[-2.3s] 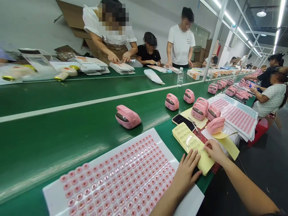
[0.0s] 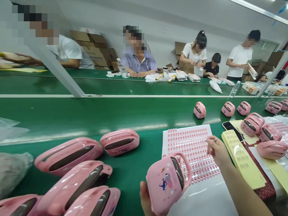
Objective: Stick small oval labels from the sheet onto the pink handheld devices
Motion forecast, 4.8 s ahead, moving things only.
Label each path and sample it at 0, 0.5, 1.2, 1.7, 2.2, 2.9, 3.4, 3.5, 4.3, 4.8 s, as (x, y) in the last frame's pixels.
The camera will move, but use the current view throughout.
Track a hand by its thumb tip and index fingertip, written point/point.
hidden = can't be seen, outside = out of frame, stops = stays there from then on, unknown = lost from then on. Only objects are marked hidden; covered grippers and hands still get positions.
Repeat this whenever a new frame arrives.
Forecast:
pink handheld device with handle: (167, 182) (179, 169) (179, 169) (179, 168) (171, 170) (152, 176) (153, 171) (154, 171) (155, 172) (147, 181)
left hand: (139, 182)/(159, 164) (173, 159)/(172, 150) (174, 160)/(171, 151) (173, 158)/(170, 151) (158, 160)/(164, 155) (132, 177)/(144, 163) (136, 172)/(147, 158) (138, 172)/(149, 158) (142, 175)/(153, 159) (132, 180)/(133, 169)
right hand: (207, 139)/(208, 140) (185, 165)/(191, 165) (183, 166)/(188, 167) (183, 162)/(187, 164) (191, 135)/(189, 131) (174, 133)/(175, 125) (173, 157)/(180, 147) (173, 158)/(179, 147) (176, 163)/(179, 146) (174, 131)/(174, 122)

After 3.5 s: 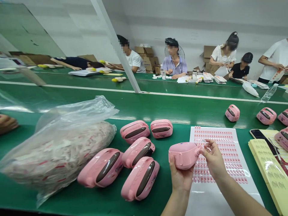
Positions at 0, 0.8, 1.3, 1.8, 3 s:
pink handheld device with handle: (184, 155) (186, 155) (178, 161) (184, 162) (199, 174)
left hand: (173, 152)/(180, 144) (175, 156)/(182, 146) (170, 157)/(169, 149) (186, 162)/(173, 147) (199, 189)/(196, 160)
right hand: (201, 148)/(205, 141) (202, 154)/(206, 140) (199, 127)/(200, 118) (189, 134)/(192, 123) (204, 167)/(197, 152)

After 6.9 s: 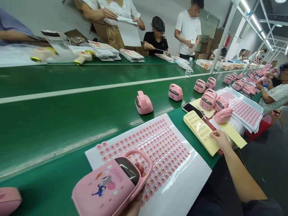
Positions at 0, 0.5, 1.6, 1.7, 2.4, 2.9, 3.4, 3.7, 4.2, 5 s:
pink handheld device with handle: (112, 185) (112, 189) (114, 214) (115, 214) outside outside outside outside outside outside
left hand: (71, 213)/(105, 172) (75, 209)/(106, 177) (101, 211)/(128, 175) (103, 210)/(133, 175) outside/(128, 191) outside/(104, 193) (91, 211)/(96, 193) (87, 215)/(92, 195) (88, 215)/(91, 197) (124, 199)/(107, 189)
right hand: (210, 134)/(212, 136) (210, 135)/(212, 137) (148, 183)/(152, 147) (149, 179)/(152, 146) outside/(156, 161) (144, 184)/(150, 181) (130, 200)/(140, 195) (128, 200)/(137, 196) (126, 199)/(137, 196) (134, 187)/(141, 184)

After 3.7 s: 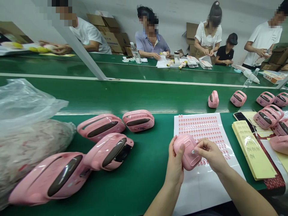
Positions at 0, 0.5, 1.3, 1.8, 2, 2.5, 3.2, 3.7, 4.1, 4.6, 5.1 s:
pink handheld device with handle: (188, 152) (187, 152) (188, 152) (170, 152) (170, 152) (167, 149) (175, 150) stops
left hand: (182, 141)/(177, 136) (182, 141)/(177, 137) (191, 148)/(181, 138) (155, 153)/(162, 141) (156, 152)/(164, 141) (151, 151)/(166, 141) (161, 154)/(174, 143) (164, 152)/(178, 137) (164, 152)/(178, 137) (162, 151)/(175, 135) (162, 151)/(175, 137)
right hand: (193, 149)/(196, 151) (193, 148)/(196, 151) (198, 145)/(199, 147) (185, 118)/(184, 108) (182, 117)/(179, 108) (184, 137)/(193, 127) (191, 145)/(196, 142) (192, 147)/(197, 142) (191, 146)/(194, 141) (190, 152)/(189, 149) (186, 144)/(192, 134)

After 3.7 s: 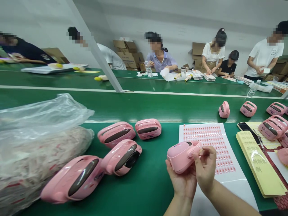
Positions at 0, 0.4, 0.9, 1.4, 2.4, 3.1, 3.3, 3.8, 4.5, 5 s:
pink handheld device with handle: (183, 157) (182, 156) (181, 155) (181, 156) (182, 157) (171, 164) (171, 163) (185, 172) (190, 172) (189, 175)
left hand: (171, 159)/(184, 144) (171, 159)/(183, 145) (170, 157)/(181, 143) (169, 158)/(181, 144) (171, 158)/(183, 144) (157, 169)/(163, 157) (157, 167)/(164, 155) (187, 190)/(174, 153) (191, 191)/(182, 157) (190, 192)/(188, 162)
right hand: (197, 153)/(202, 149) (196, 152)/(199, 148) (195, 158)/(195, 154) (191, 151)/(197, 141) (185, 162)/(193, 141) (186, 126)/(184, 116) (183, 126)/(179, 118) (182, 157)/(182, 137) (190, 165)/(183, 143) (197, 171)/(191, 157)

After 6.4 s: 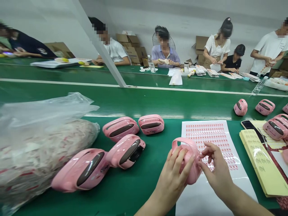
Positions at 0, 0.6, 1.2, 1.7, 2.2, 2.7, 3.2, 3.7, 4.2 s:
pink handheld device with handle: (188, 161) (189, 161) (194, 167) (194, 169) (195, 171) (196, 172) (195, 174) (195, 175) (195, 121)
left hand: (184, 167)/(195, 156) (182, 167)/(196, 155) (191, 176)/(194, 155) (188, 186)/(189, 152) (191, 188)/(189, 154) (191, 188)/(191, 157) (192, 191)/(192, 163) (197, 196)/(189, 162) (179, 156)/(180, 145)
right hand: (202, 159)/(203, 146) (199, 160)/(199, 145) (200, 168)/(195, 147) (197, 164)/(196, 139) (198, 166)/(197, 141) (197, 166)/(197, 142) (207, 152)/(207, 140) (202, 148)/(199, 141) (204, 114)/(208, 108)

